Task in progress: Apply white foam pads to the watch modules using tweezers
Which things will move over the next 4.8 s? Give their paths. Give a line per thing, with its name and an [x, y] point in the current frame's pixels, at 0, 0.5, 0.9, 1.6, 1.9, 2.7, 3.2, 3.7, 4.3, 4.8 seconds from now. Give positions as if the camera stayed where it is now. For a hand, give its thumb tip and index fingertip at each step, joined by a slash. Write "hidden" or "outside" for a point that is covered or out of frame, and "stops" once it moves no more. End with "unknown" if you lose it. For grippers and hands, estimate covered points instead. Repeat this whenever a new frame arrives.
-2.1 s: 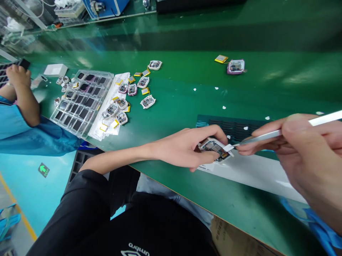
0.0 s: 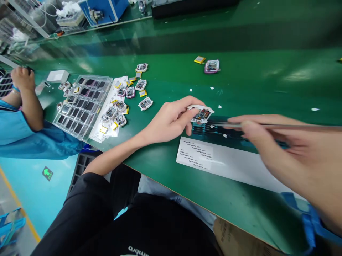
metal tweezers: [273, 127] [245, 130] [237, 138] [276, 145] [247, 166] [233, 162] [233, 162] [241, 158] [257, 155] [263, 166]
white watch module with battery: [200, 114] [197, 132] [201, 137] [195, 102] [201, 112] [202, 112] [202, 113] [203, 111] [188, 102] [197, 42]
left hand: [202, 110]/[208, 114] [202, 133]/[200, 135] [202, 137]/[199, 137] [190, 97]/[194, 103] [200, 107]/[195, 112] [205, 111]/[185, 115] [213, 107]/[186, 116] [219, 110]/[194, 108] [186, 107]/[184, 97] [183, 108]/[187, 103]
right hand: [238, 129]/[224, 129] [223, 130]/[211, 132] [222, 129]/[207, 127] [245, 141]/[246, 115] [245, 168]/[238, 146] [226, 153]/[211, 135] [222, 155]/[208, 136] [220, 143]/[210, 123] [228, 140]/[225, 119] [229, 140]/[242, 125]

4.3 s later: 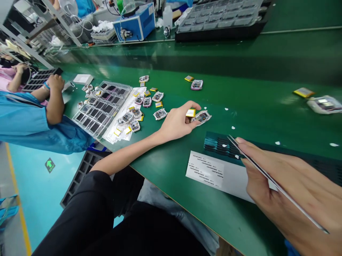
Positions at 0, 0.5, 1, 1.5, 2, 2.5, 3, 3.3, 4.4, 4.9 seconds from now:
metal tweezers: [271, 179] [278, 191] [278, 192] [272, 156] [256, 173] [246, 172] [245, 173] [246, 167] [252, 165] [239, 168]
white watch module with battery: [201, 117] [216, 67] stops
purple watch module with battery: [197, 85] [197, 85] [190, 83] [237, 130] [236, 148] [228, 153] [224, 149] [217, 147] [220, 157] [217, 153]
left hand: [199, 122]/[199, 112] [196, 122]/[200, 118] [186, 90]/[191, 81] [240, 119]/[226, 112] [246, 156]/[244, 144] [229, 155]/[244, 148] [227, 150]/[241, 147] [228, 146]/[230, 147] [230, 158]/[232, 157] [223, 158]/[221, 147]
right hand: [241, 160]/[243, 141] [243, 160]/[261, 149] [247, 162]/[277, 156] [267, 158]/[250, 139] [242, 150]/[248, 146] [239, 155]/[237, 154] [236, 157]/[231, 139] [239, 160]/[227, 150] [253, 153]/[242, 135] [256, 163]/[227, 146]

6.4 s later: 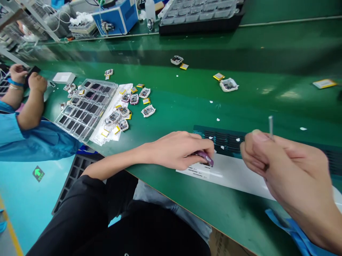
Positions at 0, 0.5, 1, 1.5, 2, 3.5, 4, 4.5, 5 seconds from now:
metal tweezers: [271, 129] [253, 141] [255, 140] [274, 142] [266, 142] [266, 143] [238, 144] [260, 148] [269, 158]
purple watch module with battery: [205, 158] [202, 161] [202, 161] [216, 149] [217, 153] [200, 121] [193, 150] [196, 148] [195, 111]
left hand: [207, 157]/[207, 161] [195, 158]/[197, 159] [194, 158]/[198, 161] [215, 159]/[225, 146] [214, 163]/[230, 146] [199, 120]/[205, 120] [200, 147]/[198, 149] [202, 147]/[203, 150] [192, 109]/[194, 113]
right hand: [252, 131]/[259, 165] [229, 136]/[223, 153] [237, 136]/[229, 151] [263, 130]/[243, 149] [255, 132]/[238, 153] [236, 140]/[226, 144] [220, 143]/[212, 145] [235, 140]/[227, 132] [245, 145]/[241, 130]

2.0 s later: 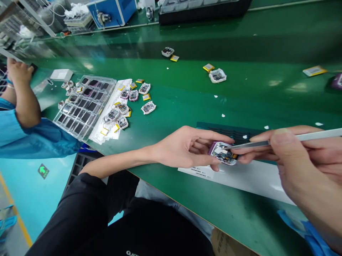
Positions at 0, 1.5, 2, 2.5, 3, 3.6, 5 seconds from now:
metal tweezers: [281, 141] [279, 141] [246, 142] [272, 147] [284, 159] [248, 178] [256, 169]
purple watch module with battery: [223, 153] [207, 118] [197, 153] [198, 152] [197, 107] [189, 121] [194, 121]
left hand: [220, 163]/[237, 144] [203, 117]/[209, 116] [203, 145]/[201, 147] [206, 146]/[207, 149] [195, 105]/[197, 109] [206, 121]/[190, 123] [226, 126]/[201, 118]
right hand: [268, 129]/[247, 152] [245, 138]/[232, 142] [226, 142]/[216, 143] [243, 137]/[235, 129] [254, 143]/[252, 127] [236, 167]/[223, 151] [231, 160]/[226, 147]

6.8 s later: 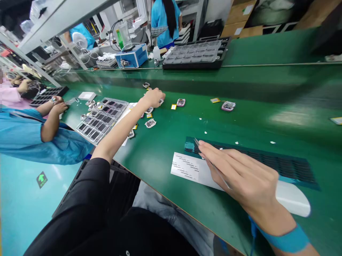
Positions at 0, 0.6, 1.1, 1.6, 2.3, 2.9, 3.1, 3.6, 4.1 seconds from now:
metal tweezers: [212, 164] [220, 173] [221, 158] [213, 167] [230, 163] [223, 171] [227, 160] [209, 159] [202, 163]
white watch module with battery: [161, 101] [161, 93] [187, 138] [181, 136] [179, 141] [180, 144] [182, 145] [181, 140] [182, 141]
left hand: [158, 105]/[164, 100] [162, 93]/[167, 92] [206, 146]/[204, 149] [202, 145]/[200, 151] [203, 148]/[202, 149] [208, 152]/[197, 152] [203, 151]/[202, 154] [196, 150]/[196, 147] [202, 156]/[197, 149]
right hand: [207, 155]/[202, 144] [209, 156]/[201, 153] [208, 148]/[206, 137] [206, 151]/[198, 134] [207, 149]/[206, 146] [212, 153]/[204, 147] [223, 145]/[212, 131] [218, 156]/[200, 138] [212, 157]/[199, 138]

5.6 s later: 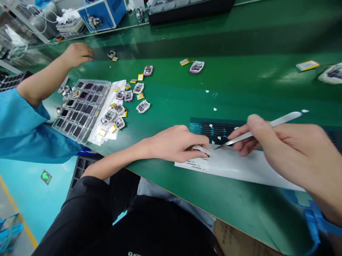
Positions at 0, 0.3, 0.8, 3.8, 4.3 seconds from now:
metal tweezers: [258, 130] [244, 133] [249, 133] hidden hidden
white watch module with battery: [200, 150] [198, 148] [198, 149] [214, 153] [208, 140]
left hand: [210, 156]/[202, 157] [205, 153]/[198, 155] [206, 153]/[197, 156] [213, 162]/[216, 147] [198, 146]/[215, 140]
right hand: [244, 120]/[231, 145] [225, 128]/[219, 147] [226, 129]/[227, 148] unknown

